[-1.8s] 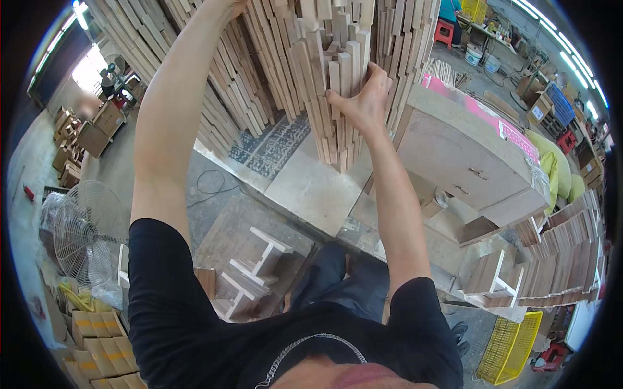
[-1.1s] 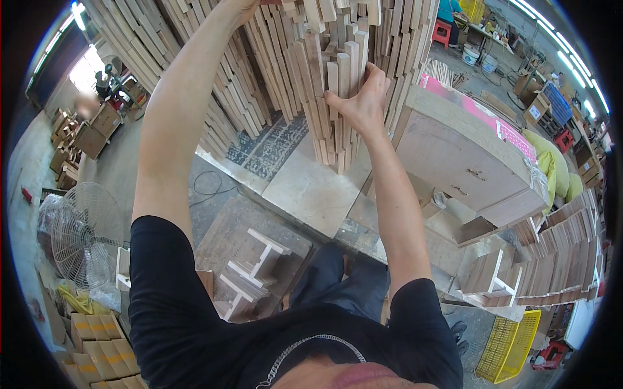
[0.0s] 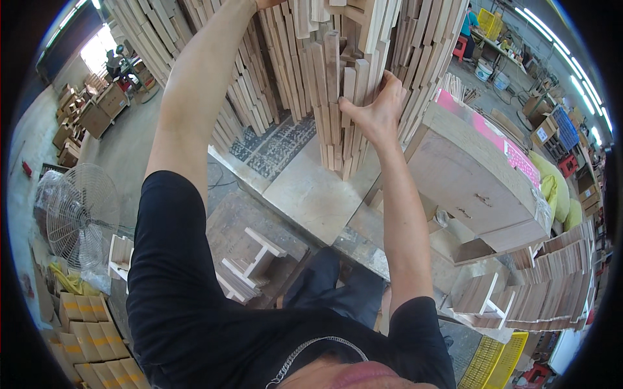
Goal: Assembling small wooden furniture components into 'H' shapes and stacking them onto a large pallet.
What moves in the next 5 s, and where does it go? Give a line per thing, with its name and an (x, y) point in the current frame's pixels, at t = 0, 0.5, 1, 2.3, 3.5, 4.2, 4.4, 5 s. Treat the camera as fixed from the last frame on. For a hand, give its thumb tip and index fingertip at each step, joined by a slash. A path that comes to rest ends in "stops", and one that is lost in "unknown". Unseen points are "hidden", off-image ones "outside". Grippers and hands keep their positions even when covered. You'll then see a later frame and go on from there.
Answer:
tall stack of wooden cross frames: (346, 73) (348, 76) (350, 74) (351, 71) (358, 62) (361, 60) (357, 59) (363, 57)
left hand: outside outside outside outside outside outside/(345, 6) outside/(343, 16) (306, 3)/(344, 12)

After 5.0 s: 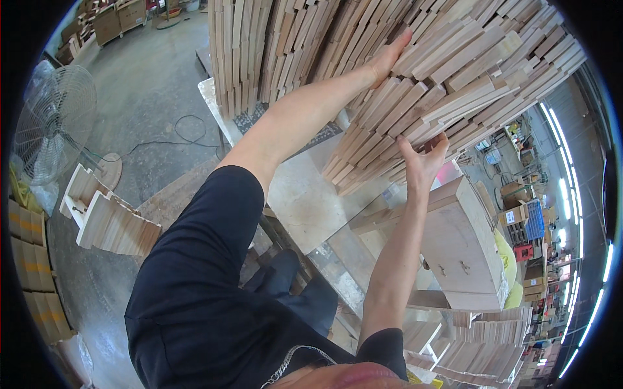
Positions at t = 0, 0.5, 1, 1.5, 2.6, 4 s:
tall stack of wooden cross frames: (421, 102) (418, 103) (419, 106) (415, 103) (418, 89) (364, 156)
left hand: (407, 27)/(424, 51) (410, 35)/(417, 53) (420, 38)/(426, 56) (415, 34)/(420, 42) (440, 81)/(413, 38) (208, 236)/(204, 225)
right hand: (401, 136)/(437, 129) (399, 136)/(436, 128) (413, 133)/(444, 127) (452, 69)/(483, 80) (447, 88)/(473, 103) (436, 370)/(441, 365)

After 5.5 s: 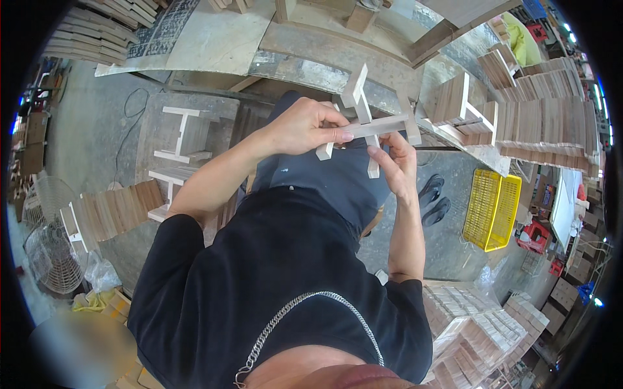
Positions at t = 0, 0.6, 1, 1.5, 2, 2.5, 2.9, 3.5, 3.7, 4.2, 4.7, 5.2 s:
H-shaped wooden piece: (372, 127) (361, 77) (366, 18) (371, 3) (371, 4) (369, 2) (362, 18) (304, 50) (262, 51) (215, 41) (216, 34) (216, 34)
H-shaped wooden piece: (364, 115) (355, 74) (369, 22) (376, 8) (376, 8) (377, 6) (363, 20) (301, 48) (266, 55) (219, 41) (218, 34) (218, 34)
left hand: (347, 139)/(346, 132) (342, 81)/(340, 92) (336, 36)/(333, 30) (352, 8)/(345, 5) (350, 4)/outside (353, 3)/outside (336, 24)/(327, 21) (300, 83)/(294, 72) (255, 64)/(246, 66) (202, 37)/(203, 47) (172, 57)/(179, 62) (188, 160)/(171, 152)
right hand: (370, 149)/(370, 137) (367, 99)/(359, 99) (383, 37)/(368, 41) (409, 30)/(392, 33) (410, 163)/(406, 162) (399, 142)/(399, 140) (403, 139)/(403, 132) (327, 75)/(328, 59) (323, 82)/(327, 79) (473, 118)/(466, 126) (499, 140)/(502, 141) (496, 130)/(496, 125)

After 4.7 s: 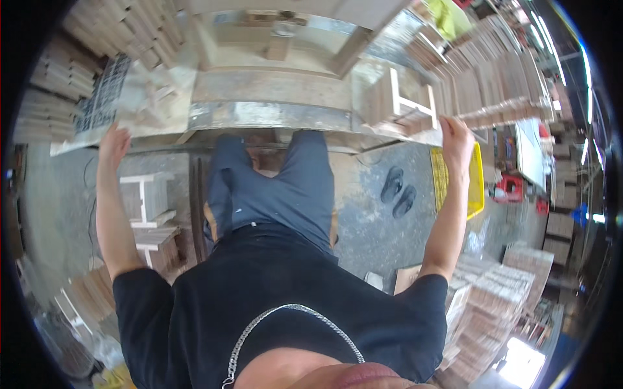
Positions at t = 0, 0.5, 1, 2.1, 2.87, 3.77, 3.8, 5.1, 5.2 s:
H-shaped wooden piece: (142, 199) (145, 202) (141, 200) (278, 146) (271, 85) (266, 35) (269, 34) (192, 110) (160, 86)
H-shaped wooden piece: (415, 105) (417, 97) (386, 120) (275, 143) (276, 87) (277, 38) (280, 36) (189, 111) (155, 90)
left hand: (115, 128)/(121, 131) (156, 227)/(138, 223) (144, 214)/(140, 216) (263, 161)/(265, 157) (242, 101)/(248, 93) (260, 40)/(251, 38) (260, 40)/(251, 37) (145, 124)/(165, 130) (126, 136)/(137, 133)
right hand: (441, 121)/(443, 121) (436, 110)/(436, 105) (386, 132)/(390, 116) (288, 157)/(282, 146) (289, 90)/(280, 93) (328, 119)/(323, 121) (331, 132)/(326, 133) (237, 116)/(218, 103) (195, 88)/(190, 72)

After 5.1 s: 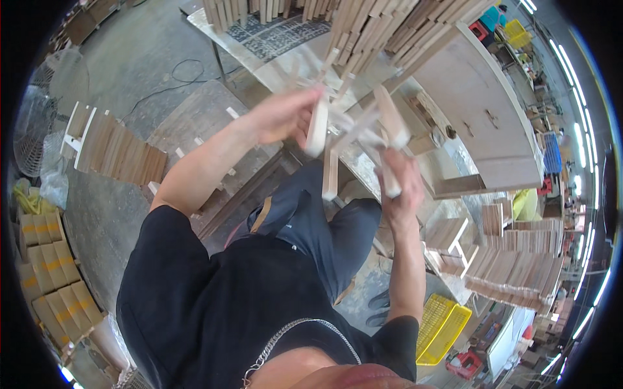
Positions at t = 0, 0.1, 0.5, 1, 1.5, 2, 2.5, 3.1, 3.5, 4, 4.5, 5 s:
H-shaped wooden piece: (311, 78) (311, 78) (320, 87) (322, 91) (316, 97) (317, 98) (318, 97) (326, 99) (316, 96) stops
H-shaped wooden piece: (314, 78) (314, 78) (323, 88) (325, 92) (318, 99) (318, 100) (320, 98) (327, 100) (317, 97) stops
H-shaped wooden piece: (355, 131) (351, 91) (341, 61) (330, 80) (320, 90) (320, 93) (316, 93) (323, 96) (317, 92) stops
H-shaped wooden piece: (357, 131) (352, 92) (343, 61) (332, 78) (321, 88) (321, 92) (319, 91) (326, 94) (319, 91) stops
left hand: (323, 103)/(326, 121) (297, 91)/(300, 97) (322, 117)/(303, 88) (305, 110)/(301, 99) (313, 110)/(298, 99) (285, 105)/(284, 90) (292, 87)/(299, 59) (308, 112)/(296, 94) (296, 86)/(310, 68) (293, 89)/(297, 81) stops
right hand: (382, 168)/(385, 151) (379, 124)/(386, 111) (373, 62)/(373, 59) (357, 77)/(356, 74) (328, 103)/(345, 96) (333, 103)/(345, 96) (339, 110)/(356, 98) (323, 117)/(342, 113) (327, 112)/(343, 107) (329, 112)/(340, 102) stops

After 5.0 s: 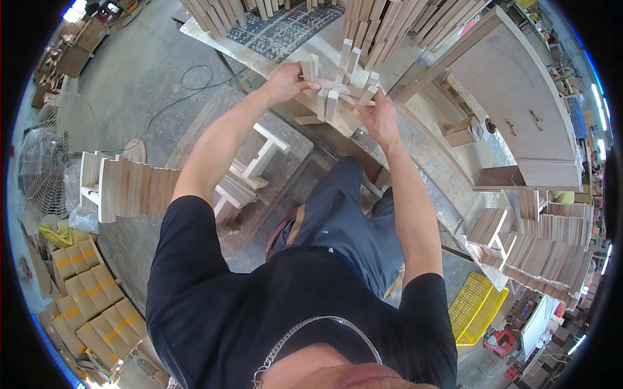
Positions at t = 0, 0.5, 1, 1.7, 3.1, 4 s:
H-shaped wooden piece: (340, 90) (334, 88) (332, 90) (330, 88) (318, 65) (339, 73)
H-shaped wooden piece: (341, 90) (335, 88) (333, 90) (332, 89) (320, 67) (341, 73)
H-shaped wooden piece: (339, 87) (334, 84) (333, 86) (331, 84) (317, 57) (338, 67)
H-shaped wooden piece: (340, 85) (335, 82) (335, 85) (333, 82) (320, 57) (339, 66)
H-shaped wooden piece: (501, 245) (501, 245) (501, 245) (501, 245) (501, 245) (494, 256)
left hand: (315, 87)/(315, 74) (310, 86)/(308, 69) (310, 82)/(302, 75) (300, 91)/(299, 76) (301, 93)/(287, 77) (214, 213)/(208, 212)
right hand: (359, 106)/(368, 94) (357, 102)/(371, 97) (356, 104)/(370, 100) (357, 107)/(371, 92) (505, 257)/(512, 250) (493, 260)/(504, 251)

